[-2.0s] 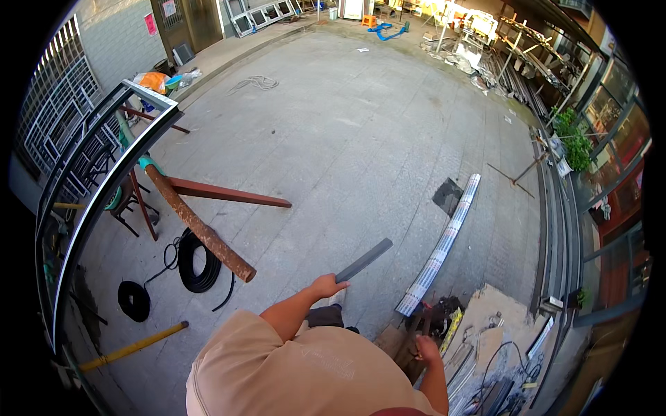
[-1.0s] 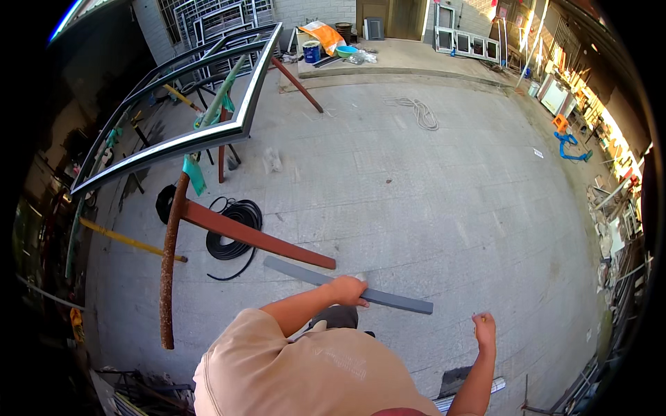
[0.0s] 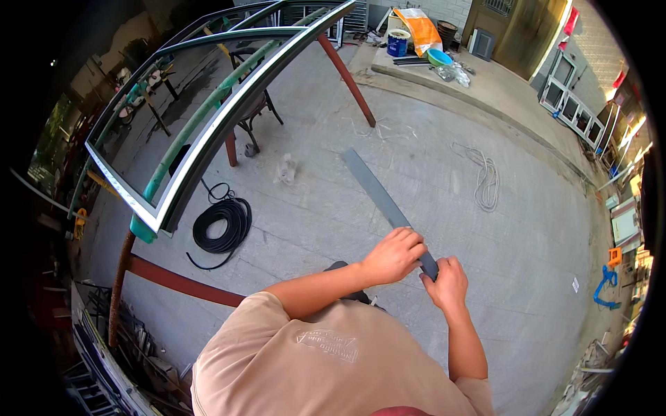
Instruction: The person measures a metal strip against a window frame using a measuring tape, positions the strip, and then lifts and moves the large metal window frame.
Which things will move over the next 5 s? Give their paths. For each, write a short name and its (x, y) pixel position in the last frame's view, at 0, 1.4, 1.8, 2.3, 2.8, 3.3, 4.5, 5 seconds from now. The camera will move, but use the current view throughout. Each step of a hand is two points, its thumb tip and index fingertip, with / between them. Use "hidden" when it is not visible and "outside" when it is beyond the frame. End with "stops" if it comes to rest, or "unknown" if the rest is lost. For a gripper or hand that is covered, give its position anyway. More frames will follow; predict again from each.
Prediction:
grey metal strip: (395, 216) (339, 26) (306, 8) (272, 30) (266, 39) (280, 43) (278, 50) (274, 50)
grey metal strip: (395, 216) (336, 26) (301, 18) (261, 62) (270, 69) (273, 68) (275, 63) (275, 47)
yellow tape measure: hidden (369, 33) (327, 6) (283, 34) (277, 42) (279, 40) (278, 45) (276, 48)
left hand: (422, 265)/(422, 251) (351, 24)/(344, 30) (291, 11)/(292, 18) (236, 53)/(238, 57) (252, 60)/(247, 70) (253, 58)/(248, 67) (255, 55)/(251, 64) (269, 42)/(263, 50)
right hand: (425, 278)/(438, 271) (365, 36)/(367, 40) (314, 7)/(317, 15) (269, 31)/(271, 38) (264, 39)/(266, 46) (267, 38)/(268, 47) (265, 43)/(267, 55) (263, 43)/(264, 56)

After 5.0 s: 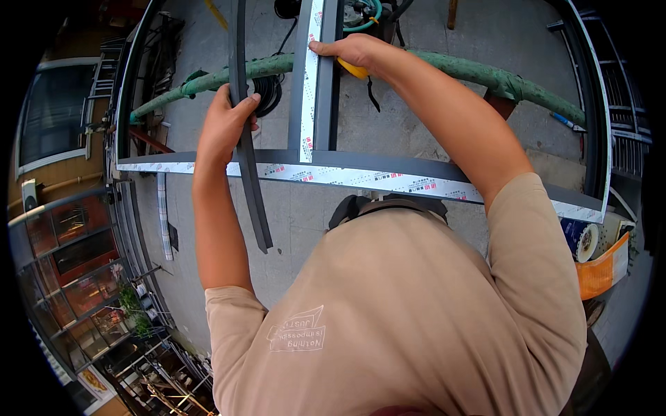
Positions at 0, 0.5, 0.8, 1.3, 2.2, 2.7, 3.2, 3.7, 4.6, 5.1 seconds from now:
grey metal strip: (327, 75) (320, 93) (314, 97) (323, 102) (325, 45) (325, 44) (369, 1) stops
grey metal strip: (243, 125) (276, 80) (277, 84) (282, 83) (297, 67) (298, 67) (293, 64) (394, 14) (570, 105) (577, 109)
yellow tape measure: (353, 69) (334, 74) (336, 76) (336, 80) (357, 24) (346, 18) (399, 26) (503, 93) (578, 211) (585, 249)
left hand: (257, 95)/(249, 93) (315, 90)/(276, 67) (312, 92)/(291, 82) (323, 93)/(295, 85) (327, 98)/(297, 80) (330, 95)/(304, 83) (306, 83)/(283, 56) (361, 18)/outside (590, 84)/(574, 66) (589, 96)/(571, 66)
right hand: (305, 51)/(325, 57) (294, 52)/(314, 54) (299, 56)/(305, 58) (303, 59)/(310, 61) (333, 3)/(332, 12) outside/(329, 6) outside/(369, 12) (529, 44)/(504, 55) (576, 201)/(587, 181) (590, 232)/(591, 223)

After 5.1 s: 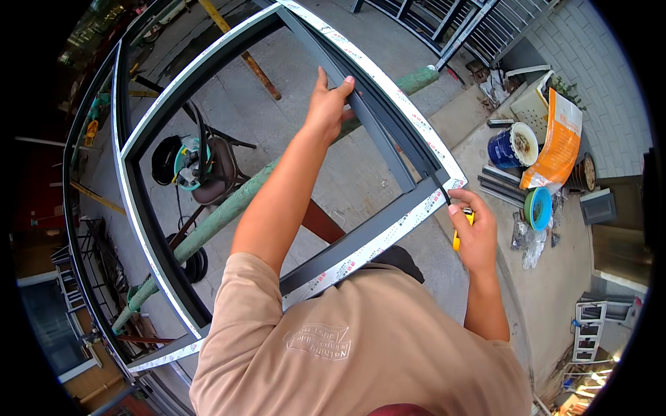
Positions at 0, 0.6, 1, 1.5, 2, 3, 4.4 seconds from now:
grey metal strip: (359, 104) (381, 106) (386, 108) (386, 106) (380, 101) (361, 80) (379, 96)
yellow tape measure: (462, 229) (473, 225) (495, 233) (485, 202) hidden hidden (498, 228)
left hand: (354, 80)/(326, 69) (367, 74)/(348, 61) (373, 73)/(342, 60) (373, 74)/(359, 76) (376, 72)/(366, 77) (380, 73)/(356, 75) (389, 96)/(364, 90)
right hand: (453, 209)/(451, 196) (463, 201)/(463, 194) (485, 208)/(488, 209) (469, 181)/(477, 176) (424, 169)/(454, 158) (424, 163)/(456, 157) (482, 201)/(490, 210)

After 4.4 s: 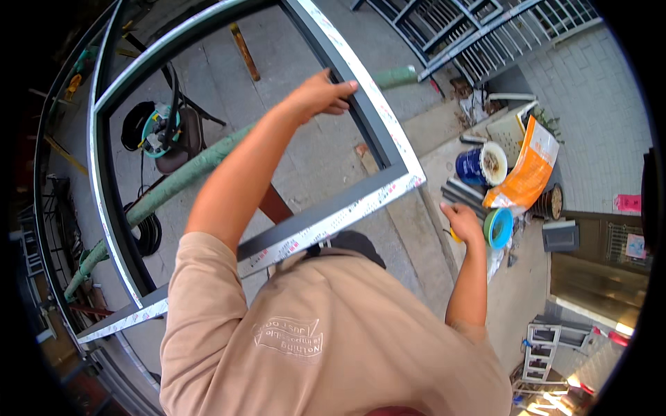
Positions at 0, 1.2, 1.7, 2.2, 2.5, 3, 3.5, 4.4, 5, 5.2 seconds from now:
grey metal strip: (351, 85) (363, 109) (359, 99) stops
yellow tape measure: (455, 235) (409, 223) (411, 224) (425, 237) (428, 239) (421, 235) (418, 229) (401, 220) stops
left hand: (361, 86)/(338, 78) (372, 120)/(363, 126) (333, 203)/(328, 182) (236, 275)/(228, 260) (239, 287)/(230, 260) (241, 282)/(229, 259) (241, 272)/(231, 256) (261, 221)/(262, 219) (375, 123)/(371, 139) (374, 123)/(373, 139)
right hand: (441, 206)/(449, 216) (417, 178)/(394, 201) (427, 181)/(399, 197) (454, 187)/(426, 189) (453, 188)/(428, 189) (449, 186)/(424, 187) (442, 180)/(418, 179) (417, 176)/(394, 193) (407, 177)/(389, 197) (407, 177)/(389, 198)

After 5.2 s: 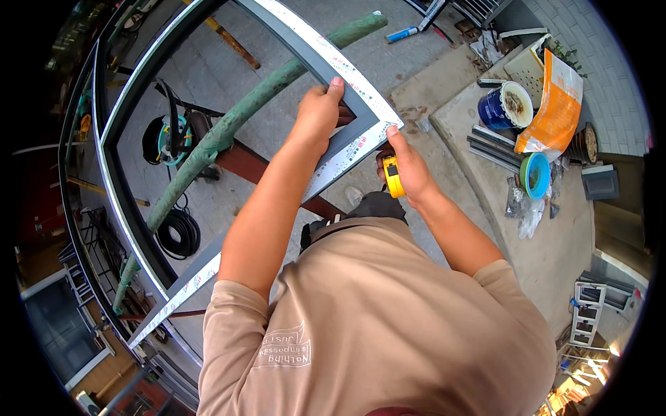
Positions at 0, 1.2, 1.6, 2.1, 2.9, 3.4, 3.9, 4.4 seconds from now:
yellow tape measure: (393, 177) (394, 176) (395, 176) (408, 182) (404, 189) (376, 238) (322, 232) hidden
left hand: (341, 78)/(350, 95) (359, 117)/(350, 111) (362, 121)/(354, 112) (278, 174)/(268, 150) (224, 305)/(208, 301) (324, 338)/(329, 336) (315, 327)/(319, 323) (282, 344)/(285, 341)
right hand: (390, 127)/(380, 154) (391, 126)/(381, 154) (392, 125)/(381, 155) (386, 157)/(379, 164) (381, 187)/(392, 189) (351, 245)/(366, 236) (302, 243)/(310, 232) (257, 287)/(250, 267)

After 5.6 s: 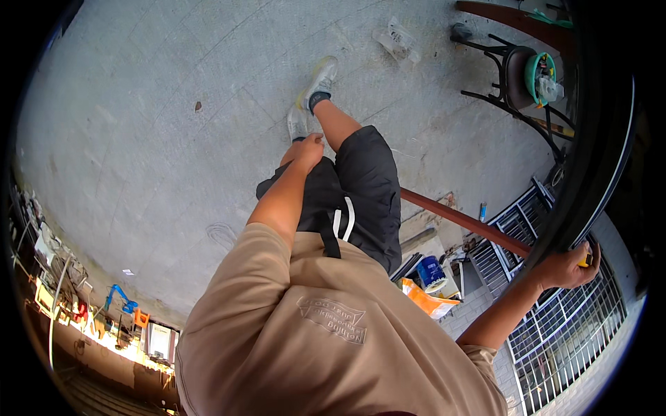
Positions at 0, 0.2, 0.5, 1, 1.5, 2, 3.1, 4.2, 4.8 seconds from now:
left hand: (319, 145)/(319, 137) (334, 153)/(339, 142) (329, 165)/(336, 157) (345, 146)/(337, 151) (342, 150)/(336, 155) (346, 150)/(338, 156) (351, 155)/(341, 157) (359, 154)/(351, 153) (354, 158)/(343, 168)

